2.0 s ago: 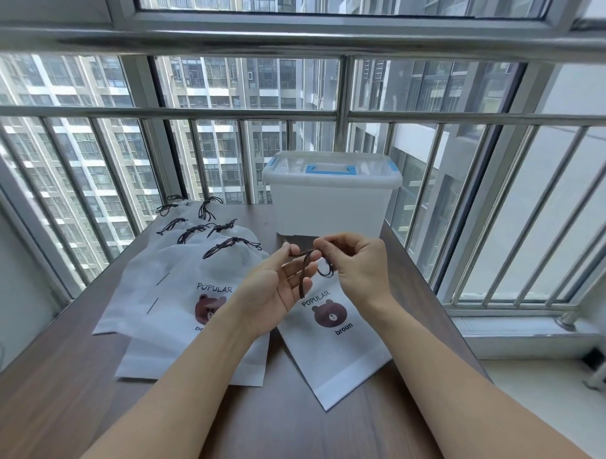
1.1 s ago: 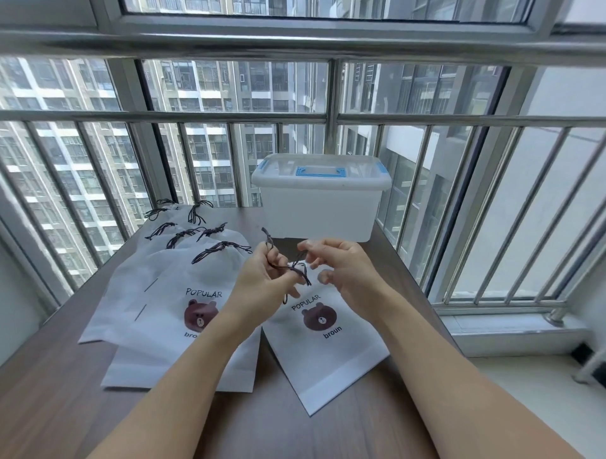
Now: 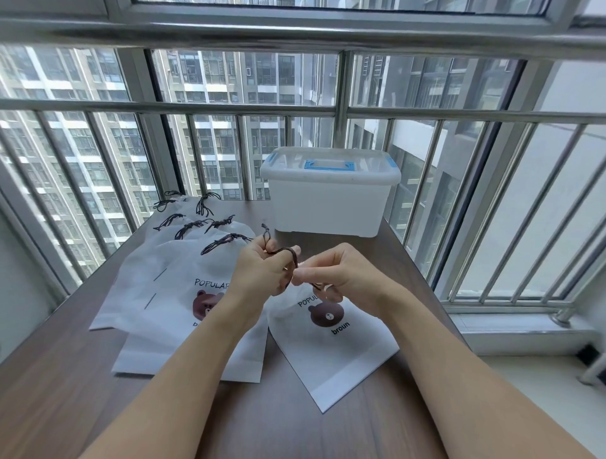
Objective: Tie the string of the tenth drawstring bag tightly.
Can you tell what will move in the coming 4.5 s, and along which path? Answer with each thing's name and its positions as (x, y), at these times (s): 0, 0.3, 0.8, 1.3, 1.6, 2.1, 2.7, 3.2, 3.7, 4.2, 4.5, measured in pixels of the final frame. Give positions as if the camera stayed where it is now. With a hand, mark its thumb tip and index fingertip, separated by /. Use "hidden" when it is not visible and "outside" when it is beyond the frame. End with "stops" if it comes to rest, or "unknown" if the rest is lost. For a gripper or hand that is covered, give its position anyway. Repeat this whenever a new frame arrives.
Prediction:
white drawstring bag with bear print: (329, 326) (330, 328) (333, 326) (334, 323) (321, 334) (328, 342) (310, 355) (309, 359) (323, 365) (317, 361) (316, 364)
left hand: (294, 250)/(271, 250) (294, 255)/(275, 248) (295, 236)/(285, 248) (223, 226)/(226, 233) (236, 221)/(248, 230) (306, 266)/(300, 272) (306, 243)/(309, 271) (309, 251)/(318, 259) (311, 259)/(323, 272) (311, 255)/(323, 263) (314, 255)/(327, 263)
right hand: (295, 276)/(296, 285) (293, 271)/(308, 274) (320, 247)/(308, 236) (376, 236)/(369, 221) (381, 223)/(366, 221) (327, 268)/(342, 281) (317, 265)/(329, 286) (315, 262)/(319, 273) (313, 266)/(309, 256) (317, 251)/(317, 255) (328, 240)/(330, 249)

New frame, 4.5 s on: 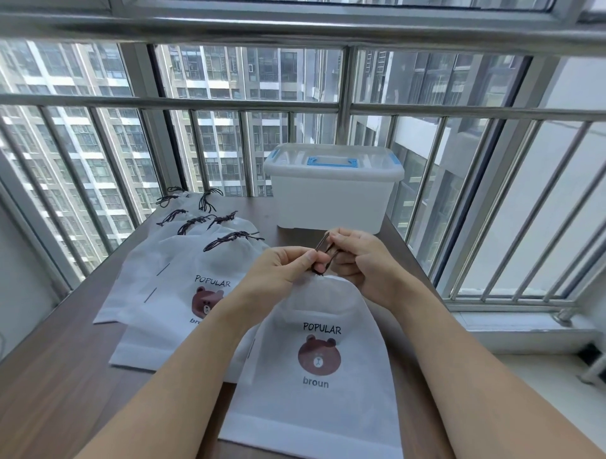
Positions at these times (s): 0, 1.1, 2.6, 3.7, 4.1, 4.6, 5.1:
white drawstring bag with bear print: (318, 360) (316, 358) (323, 353) (319, 352) (322, 345) (316, 344) (329, 348)
left hand: (317, 251)/(329, 259) (311, 254)/(314, 252) (292, 243)/(314, 259) (310, 249)/(314, 256) (298, 243)/(303, 248) (300, 249)/(303, 245) (306, 254)/(311, 249)
right hand: (330, 236)/(333, 245) (326, 235)/(324, 232) (311, 254)/(311, 254) (312, 254)/(309, 260) (318, 252)/(320, 260) (318, 260)/(316, 259) (309, 263)/(316, 264)

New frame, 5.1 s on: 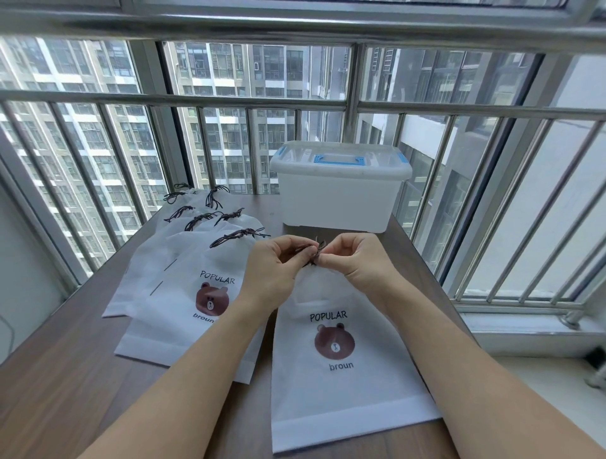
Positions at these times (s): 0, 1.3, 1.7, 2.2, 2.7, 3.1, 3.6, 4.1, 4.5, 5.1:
white drawstring bag with bear print: (335, 345) (316, 350) (331, 350) (331, 359) (326, 354) (325, 350) (326, 350) (331, 352) (337, 354) (331, 364)
right hand: (316, 261)/(323, 261) (324, 262)/(312, 259) (332, 260)/(335, 270) (337, 252)/(335, 251) (318, 258)/(315, 254) (316, 261)/(324, 245) (323, 255)/(321, 258) (316, 265)/(318, 262) (320, 260)/(327, 260) (332, 260)/(337, 269)

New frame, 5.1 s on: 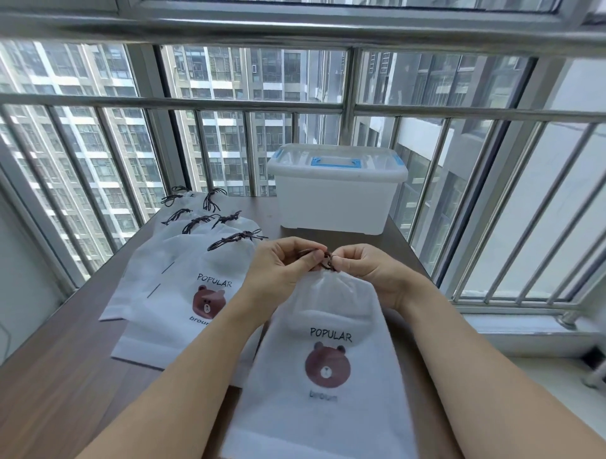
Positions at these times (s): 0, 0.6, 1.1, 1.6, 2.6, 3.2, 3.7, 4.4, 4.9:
white drawstring bag with bear print: (328, 366) (345, 348) (326, 359) (342, 363) (326, 352) (328, 343) (325, 339) (322, 345) (319, 347)
left hand: (319, 255)/(324, 251) (314, 251)/(319, 245) (320, 257)/(327, 248) (313, 256)/(313, 254) (308, 260)/(316, 261) (316, 257)/(323, 255) (325, 252)/(319, 255) (298, 246)/(299, 240) (310, 254)/(315, 239)
right hand: (328, 262)/(333, 271) (333, 235)/(319, 248) (331, 230)/(307, 249) (315, 262)/(311, 260) (310, 250)/(305, 259) (314, 243)/(311, 251) (314, 242)/(312, 255) (315, 243)/(313, 257) (314, 247)/(307, 256)

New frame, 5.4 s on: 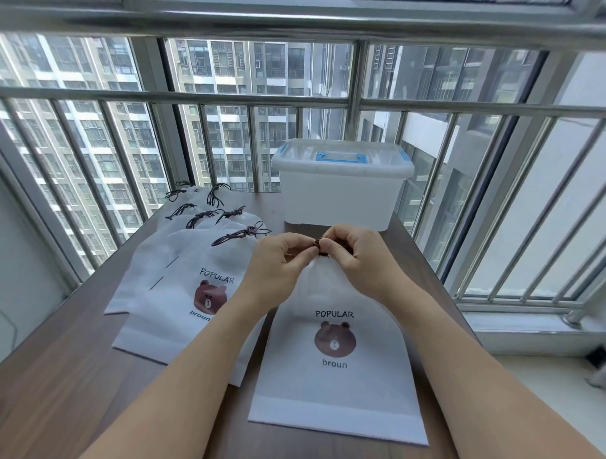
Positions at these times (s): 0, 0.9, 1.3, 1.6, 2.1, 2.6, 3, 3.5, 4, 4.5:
white drawstring bag with bear print: (335, 342) (333, 352) (324, 360) (338, 362) (324, 353) (323, 352) (334, 345) (338, 328) (335, 328) (232, 295)
left hand: (315, 248)/(324, 245) (311, 253)/(328, 253) (319, 256)/(325, 257) (326, 262)/(328, 246) (316, 246)/(320, 235) (320, 250)/(323, 237) (304, 240)/(310, 244) (289, 228)/(294, 233) (298, 222)/(302, 234) (255, 234)/(246, 201)
right hand: (322, 243)/(321, 253) (317, 252)/(306, 241) (321, 246)/(316, 250) (324, 240)/(321, 245) (321, 242)/(315, 246) (319, 242)/(315, 249) (323, 238)/(320, 247) (335, 231)/(334, 239) (323, 239)/(330, 259) (302, 242)/(303, 224)

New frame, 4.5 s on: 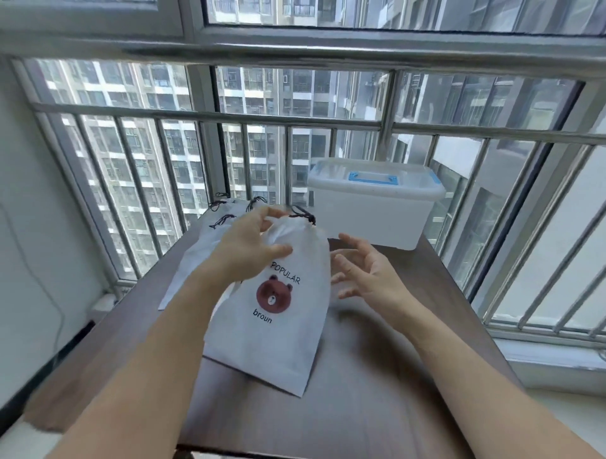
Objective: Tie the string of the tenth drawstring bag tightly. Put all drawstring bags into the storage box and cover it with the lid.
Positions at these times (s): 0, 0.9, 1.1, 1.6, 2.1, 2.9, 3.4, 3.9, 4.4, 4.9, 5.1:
white drawstring bag with bear print: (273, 301) (266, 306) (266, 306) (266, 306) (266, 306) (266, 306) (266, 306) (250, 294) (248, 287) (243, 252) (296, 172)
bunch of white drawstring bags: (206, 251) (206, 251) (206, 251) (206, 251) (206, 251) (206, 251) (206, 251) (226, 261) (235, 256) (232, 222) (288, 148)
translucent plastic storage box: (371, 214) (383, 229) (402, 259) (386, 265) (395, 269) (346, 206) (351, 202) stops
plastic lid with blue handle: (375, 177) (389, 185) (405, 211) (394, 214) (395, 215) (455, 333) (390, 323) stops
left hand: (292, 246)/(285, 216) (303, 167)/(269, 164) (345, 183)/(325, 205) (313, 231)/(324, 227) (315, 235)/(318, 227) (306, 200)/(305, 200) (283, 225)/(253, 196) (222, 202)/(214, 214) (233, 231)/(235, 237) (225, 173)/(231, 179) (258, 101)/(268, 112)
right hand: (335, 256)/(335, 239) (394, 207)/(399, 194) (426, 239)/(433, 220) (486, 242)/(480, 247) (372, 228)/(414, 226) (434, 268)/(451, 293) (282, 275)/(305, 266) (240, 283)/(292, 239) (228, 261)/(285, 215) (268, 180)/(255, 188) (334, 118)/(322, 119)

